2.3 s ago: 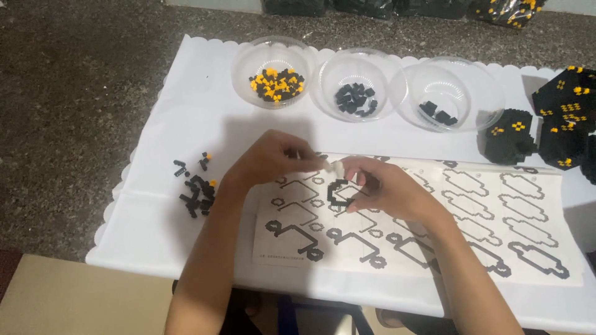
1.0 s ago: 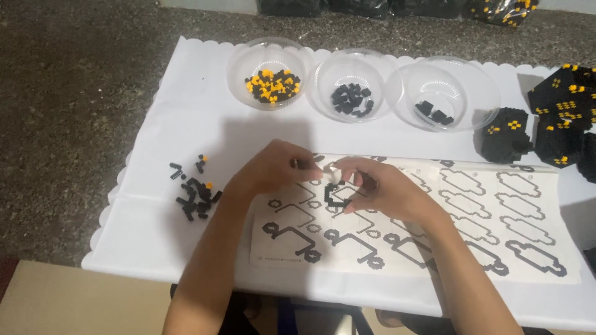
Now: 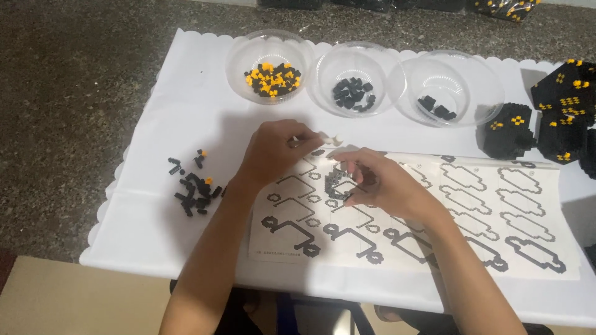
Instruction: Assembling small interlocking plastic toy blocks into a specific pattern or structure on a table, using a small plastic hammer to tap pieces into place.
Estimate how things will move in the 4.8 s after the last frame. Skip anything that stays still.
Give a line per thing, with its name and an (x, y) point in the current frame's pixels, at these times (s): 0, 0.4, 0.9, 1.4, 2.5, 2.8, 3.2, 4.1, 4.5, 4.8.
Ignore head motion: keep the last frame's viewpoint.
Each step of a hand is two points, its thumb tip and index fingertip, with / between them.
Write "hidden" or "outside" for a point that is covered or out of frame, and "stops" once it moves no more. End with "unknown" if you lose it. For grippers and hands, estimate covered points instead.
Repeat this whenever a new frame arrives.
small white plastic hammer: (321, 139) (332, 148) (340, 179) (310, 127) (285, 132) (283, 132) (282, 134) (280, 133) (272, 135) (266, 139)
left hand: (320, 139)/(317, 140) (324, 145)/(322, 147) (335, 176)/(333, 177) (307, 124)/(306, 125) (281, 130)/(285, 124) (279, 131)/(283, 125) (279, 131)/(283, 124) (278, 133)/(282, 124) (279, 134)/(286, 126) (261, 119)/(268, 112)
right hand: (344, 205)/(333, 163) (341, 206)/(334, 168) (344, 212)/(334, 168) (344, 203)/(331, 161) (348, 200)/(333, 161) (350, 200)/(335, 161) (350, 199)/(334, 160) (350, 197)/(334, 159) (349, 197)/(334, 156) (351, 192)/(339, 151)

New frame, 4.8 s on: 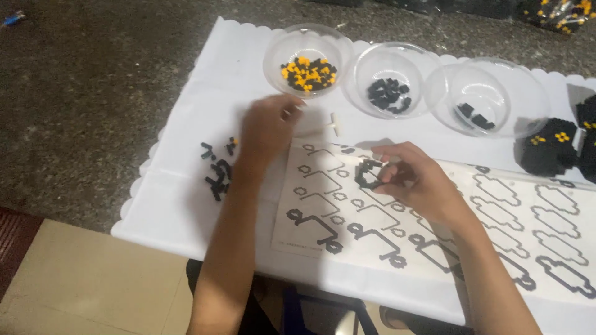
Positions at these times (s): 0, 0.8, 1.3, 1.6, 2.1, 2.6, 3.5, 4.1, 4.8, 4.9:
ring-shaped black block assembly: (369, 174) (369, 170) (367, 171) (370, 168) (368, 165) (371, 171) (375, 155) (369, 162) stops
small yellow and black block piece: (234, 142) (234, 142) (234, 142) hidden hidden hidden hidden hidden (378, 144) (379, 145)
left hand: (294, 111)/(301, 105) (306, 116)/(310, 111) (223, 123)/(235, 117) (230, 136)/(243, 126) (301, 96)/(304, 87) (369, 157)/(376, 144) (366, 143)/(365, 137) (370, 139)/(371, 132) (373, 147)/(375, 136) (373, 150)/(375, 139)
right hand: (379, 193)/(370, 150) (383, 188)/(380, 149) (382, 189)/(377, 153) (385, 186)/(381, 150) (383, 178)/(383, 141) (393, 175)/(393, 130) (386, 160)/(379, 145) (382, 159)/(375, 148) stops

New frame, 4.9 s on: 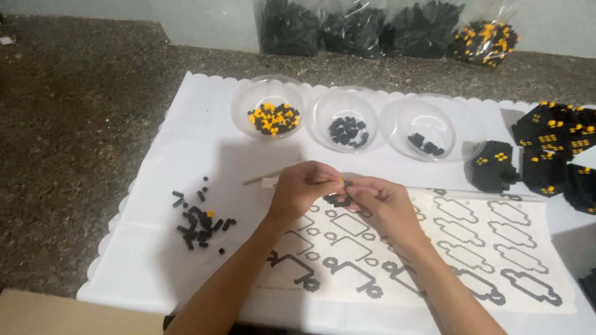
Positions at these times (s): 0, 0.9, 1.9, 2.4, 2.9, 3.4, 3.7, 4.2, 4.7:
small white plastic hammer: (275, 173) (275, 173) (285, 168) (295, 157) (322, 208) (328, 205) stops
ring-shaped black block assembly: (339, 195) (338, 198) (339, 222) (341, 225) stops
small yellow and black block piece: (344, 181) (347, 185) (332, 213) (333, 216) stops
left hand: (339, 186)/(339, 176) (343, 184)/(340, 176) (277, 164)/(274, 150) (284, 156)/(290, 152) (317, 204)/(317, 205) (318, 201)/(318, 202) (313, 204)/(314, 204) (317, 204)/(316, 201) (324, 206)/(322, 202)
right hand: (347, 191)/(338, 181) (348, 192)/(340, 182) (340, 215)/(330, 206) (345, 218)/(337, 208) stops

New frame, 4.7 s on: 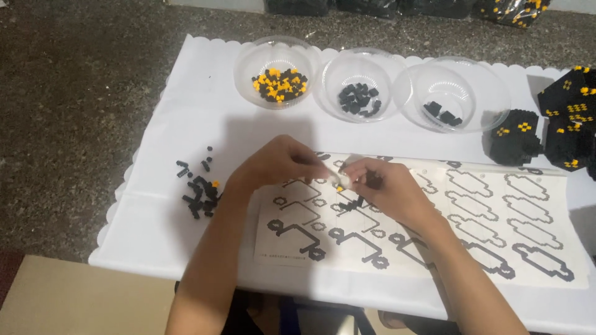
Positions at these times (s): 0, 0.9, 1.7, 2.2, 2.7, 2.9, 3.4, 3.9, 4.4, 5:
small white plastic hammer: (333, 176) (337, 173) (319, 123) (331, 134) (331, 136) (330, 134) (336, 161) (349, 174) (353, 193) (328, 188)
ring-shaped black block assembly: (350, 197) (350, 196) (341, 180) (351, 159) (349, 164) (341, 180) (346, 183) (348, 184) (345, 195) (345, 195)
small yellow and black block piece: (340, 188) (340, 187) (354, 175) (367, 164) (366, 167) (354, 184) (359, 184) (361, 188) (360, 192) (358, 196)
left hand: (330, 176)/(328, 173) (331, 171)/(327, 175) (308, 122)/(309, 129) (321, 133)/(324, 137) (320, 135)/(324, 138) (319, 134)/(323, 137) (326, 159)/(326, 161) (338, 172)/(337, 176) (343, 186)/(338, 189) (320, 183)/(317, 183)
right hand: (354, 188)/(343, 179) (356, 189)/(347, 179) (349, 183)/(344, 175) (358, 166)/(354, 153) (357, 172)/(352, 157) (343, 194)/(345, 175) (358, 205)/(356, 182) (367, 196)/(359, 181) (369, 201)/(356, 188) (367, 201)/(354, 189)

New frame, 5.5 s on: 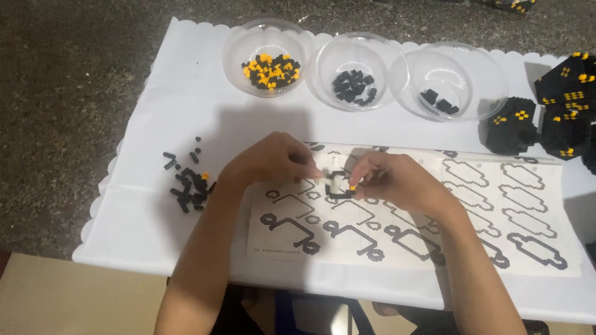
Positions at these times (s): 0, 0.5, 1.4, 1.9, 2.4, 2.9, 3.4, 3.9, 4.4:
small white plastic hammer: (327, 180) (329, 157) (327, 160) (284, 118) (265, 126) stops
ring-shaped black block assembly: (339, 185) (339, 185) (340, 183) (344, 181) (343, 180) (334, 178) (342, 175) (337, 173) (334, 180)
left hand: (317, 175)/(315, 175) (324, 155)/(321, 156) (316, 155)/(312, 154) (275, 116)/(273, 114) (259, 114)/(262, 104) (187, 130)/(189, 121) (180, 103)/(181, 94) (242, 92)/(237, 74) (347, 159)/(357, 143)
right hand: (360, 195)/(349, 181) (359, 193)/(348, 180) (356, 195)/(349, 180) (360, 194)/(348, 185) (355, 196)/(346, 186) (354, 194)/(341, 183) (360, 186)/(346, 161) (359, 182)/(343, 157) (349, 163)/(341, 163)

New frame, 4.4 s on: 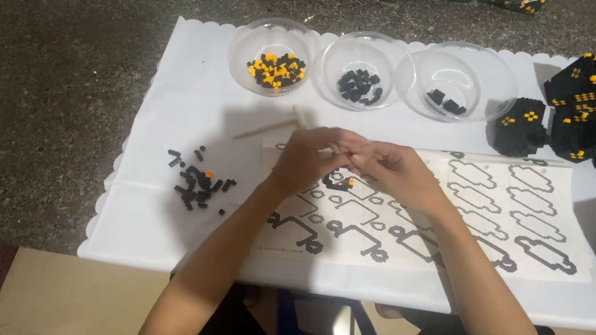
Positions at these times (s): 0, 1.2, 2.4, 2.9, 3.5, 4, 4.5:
ring-shaped black block assembly: (338, 180) (343, 142) (333, 112) (347, 123) (351, 127) stops
small yellow and black block piece: (351, 182) (345, 155) (342, 126) (356, 136) (360, 141) stops
left hand: (352, 159)/(362, 142) (350, 139)/(354, 127) (343, 133)/(335, 106) (355, 142)/(350, 117) (356, 145)/(351, 125) stops
right hand: (353, 163)/(346, 163) (365, 151)/(354, 141) (372, 144)/(360, 143) (375, 144)/(364, 134) stops

